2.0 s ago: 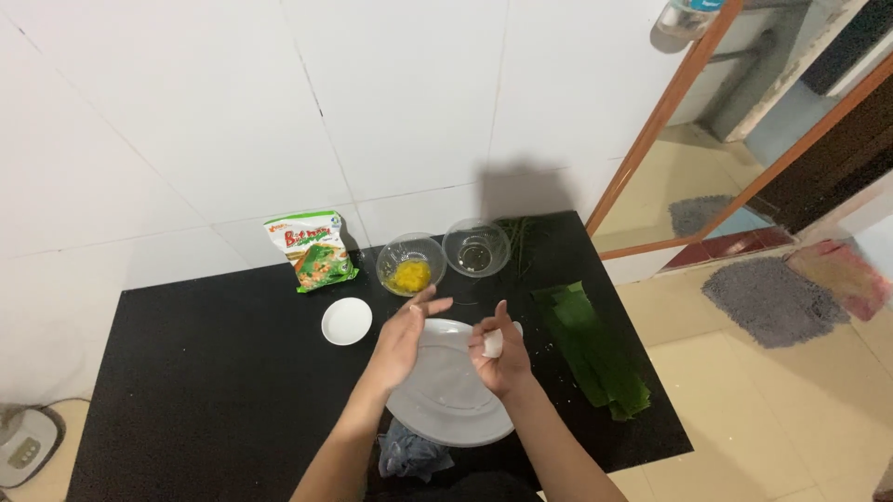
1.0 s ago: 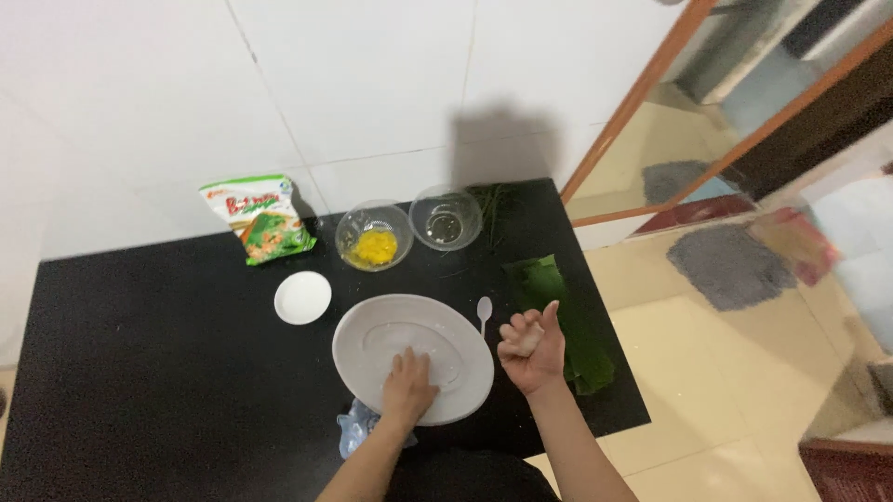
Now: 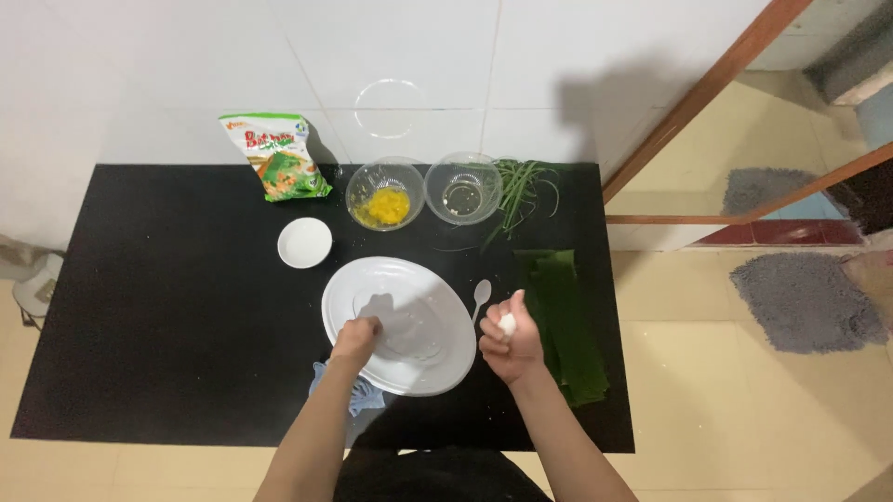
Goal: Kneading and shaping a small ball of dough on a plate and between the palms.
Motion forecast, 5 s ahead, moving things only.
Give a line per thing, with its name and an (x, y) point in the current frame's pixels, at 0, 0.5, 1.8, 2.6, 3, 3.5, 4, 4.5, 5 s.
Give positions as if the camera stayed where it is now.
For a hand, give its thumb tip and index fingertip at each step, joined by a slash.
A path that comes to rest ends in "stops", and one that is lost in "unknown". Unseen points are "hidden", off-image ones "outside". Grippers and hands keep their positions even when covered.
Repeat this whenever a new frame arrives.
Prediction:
white dough ball: (507, 325) (402, 306) (407, 347) (445, 338) (423, 316) (443, 330) (414, 322) (429, 342) (414, 325)
left hand: (369, 333)/(375, 333) (403, 288)/(408, 284) (294, 307)/(351, 318) (304, 303)/(352, 320) (307, 305)/(350, 321) (305, 308)/(346, 325) (303, 313)/(345, 330) stops
right hand: (522, 291)/(507, 315) (464, 283)/(417, 282) (423, 287)/(410, 332) (470, 294)/(443, 328) (440, 295)/(420, 285) (461, 298)/(444, 320) (427, 301)/(412, 286) (441, 295)/(431, 328) (432, 305)/(419, 290)

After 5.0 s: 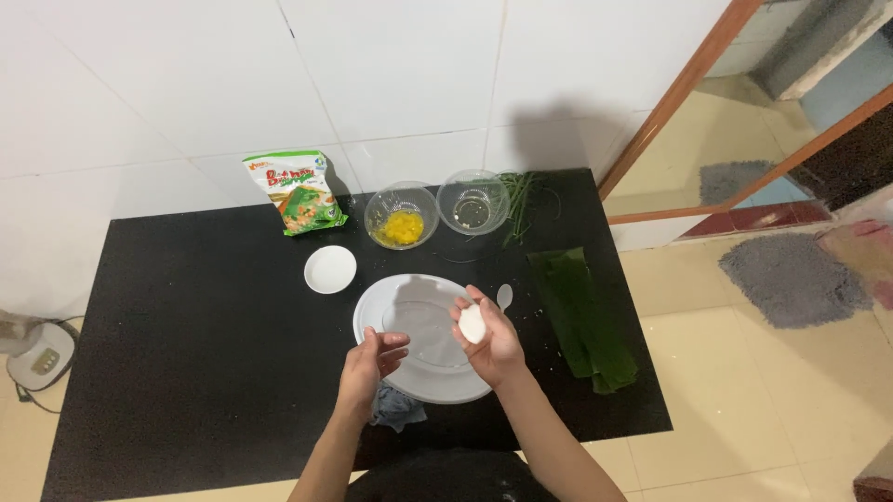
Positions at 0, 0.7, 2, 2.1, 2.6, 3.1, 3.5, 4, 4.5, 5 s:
white dough ball: (472, 323) (465, 313) (481, 332) (480, 338) (473, 327) (475, 335) (473, 330) (470, 326) (474, 329) (414, 331)
left hand: (369, 328)/(405, 341) (366, 330)/(403, 343) (366, 334)/(404, 347) (366, 334)/(404, 347) (365, 335)/(401, 348) (366, 337)/(401, 350) (362, 337)/(398, 350) (364, 339)/(401, 351) (357, 339)/(395, 352) (383, 316)/(403, 316)
right hand: (486, 302)/(470, 292) (492, 296)/(464, 292) (489, 299)/(477, 319) (482, 295)/(478, 325) (482, 302)/(463, 297) (501, 287)/(480, 319) (483, 296)/(465, 314) (502, 290)/(465, 304) (482, 291)/(470, 313) (451, 297)/(423, 297)

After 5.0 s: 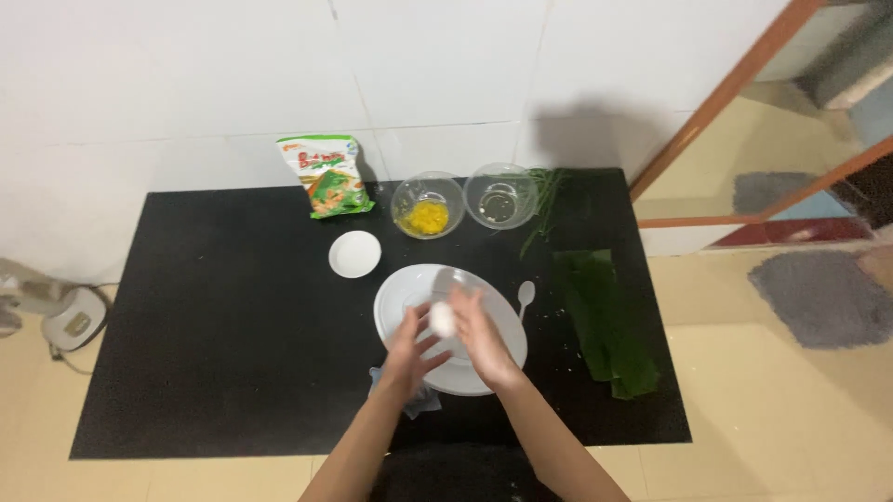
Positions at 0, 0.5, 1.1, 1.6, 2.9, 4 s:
white dough ball: (442, 319) (414, 329) (495, 334) (426, 319) (413, 321) (437, 323)
left hand: (412, 303)/(430, 305) (412, 286)/(412, 317) (415, 296)/(451, 295) (405, 284)/(427, 307) (399, 283)/(411, 311) (412, 293)/(436, 298)
right hand: (482, 288)/(452, 287) (528, 280)/(477, 282) (516, 278)/(500, 321) (519, 287)/(476, 280) (521, 276)/(482, 272) (445, 338)/(438, 304)

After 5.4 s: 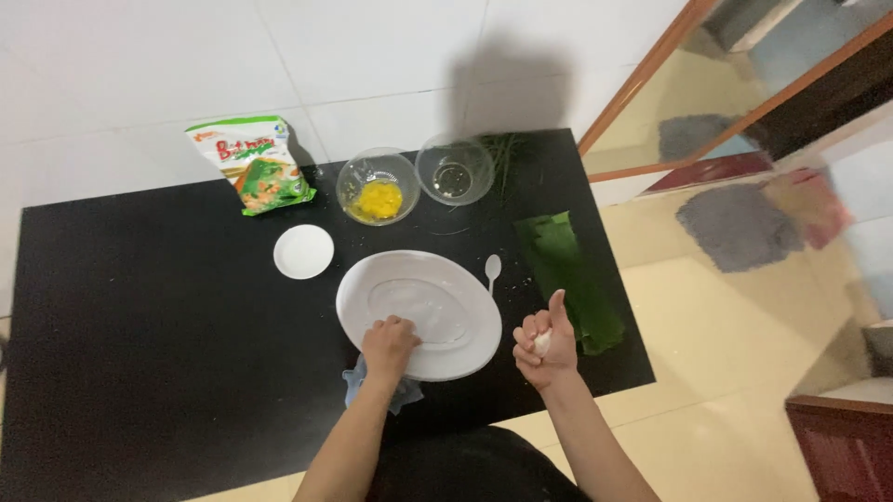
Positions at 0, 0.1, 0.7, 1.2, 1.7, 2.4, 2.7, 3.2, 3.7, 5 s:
white dough ball: (543, 342) (543, 341) (518, 341) (526, 337) (512, 334) (487, 301) (460, 305) (426, 332) (403, 322) (423, 248)
green and white flour bag: (254, 165) (254, 165) (254, 165) (254, 165) (254, 165) (254, 165) (254, 165) (254, 165) (258, 180) (335, 245)
left hand: (417, 340)/(408, 334) (415, 336)/(408, 336) (418, 350)/(420, 346) (416, 362)/(417, 362) (424, 342)/(430, 341) (492, 321)/(498, 316) (455, 343)/(469, 335) (215, 168)/(189, 175) (211, 157)/(220, 167) (346, 191)/(352, 192)
right hand: (563, 292)/(541, 332) (576, 293)/(540, 329) (537, 307)/(514, 325) (542, 288)/(526, 326) (523, 294)/(503, 323) (522, 279)/(473, 285) (486, 282)/(448, 300) (415, 341)/(420, 324) (399, 315)/(404, 308) (445, 224)/(414, 218)

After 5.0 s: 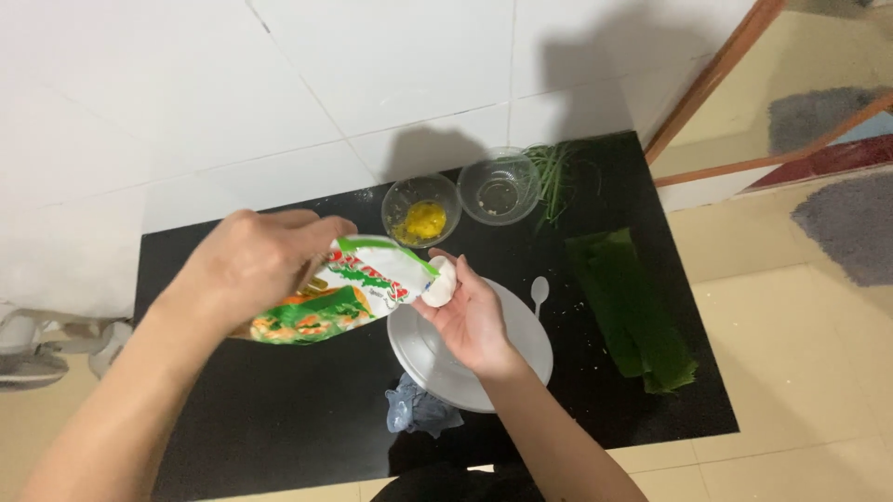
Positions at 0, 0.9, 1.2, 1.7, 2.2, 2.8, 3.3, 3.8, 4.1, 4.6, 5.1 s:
white dough ball: (440, 282) (427, 292) (445, 318) (450, 355) (468, 361) (492, 354) (500, 356) (509, 357) (510, 354) stops
green and white flour bag: (335, 290) (319, 284) (321, 261) (325, 185) (314, 187) stops
left hand: (335, 244)/(345, 242) (298, 237)/(308, 246) (264, 228)/(275, 228) (286, 169)/(292, 169) (252, 199)/(225, 196) (415, 395)/(411, 376) (438, 434)/(424, 401) (412, 441)/(392, 407) stops
right hand: (462, 257)/(432, 250) (433, 262)/(421, 263) (425, 281)/(437, 297) (461, 338)/(453, 338) (458, 330)/(466, 354) (485, 326)/(482, 338) (498, 308)/(500, 345) (498, 329)/(501, 326) (510, 308)/(513, 345) (515, 317)/(500, 330) (526, 304)/(516, 335)

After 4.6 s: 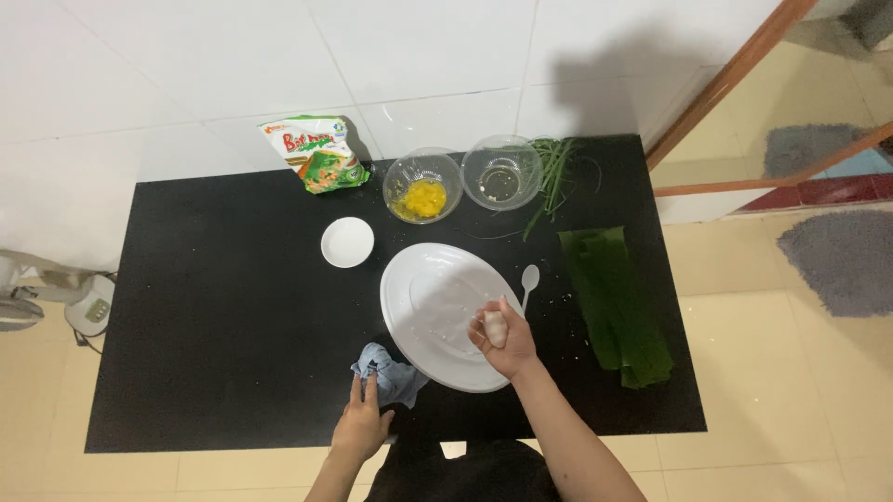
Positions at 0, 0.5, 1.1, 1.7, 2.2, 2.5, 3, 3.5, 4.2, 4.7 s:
white dough ball: (495, 328) (500, 331) (498, 327) (520, 334) (515, 345) (490, 340) (513, 338) (518, 342) (535, 360) (532, 349)
left hand: (392, 413)/(372, 377) (392, 414)/(372, 377) (395, 413)/(374, 376) (441, 322)/(446, 314) (481, 325)/(483, 316) (487, 339)/(465, 317) (425, 347)/(427, 339) (422, 341)/(424, 350) (474, 302)/(478, 291) (502, 307)/(500, 305)
right hand: (502, 299)/(487, 310) (515, 287)/(501, 315) (499, 299)/(499, 310) (540, 308)/(512, 316) (530, 310)/(510, 327) (508, 303)/(487, 322) (533, 289)/(519, 327) (522, 316)/(508, 322) (539, 317)/(531, 353) (553, 312)/(523, 329)

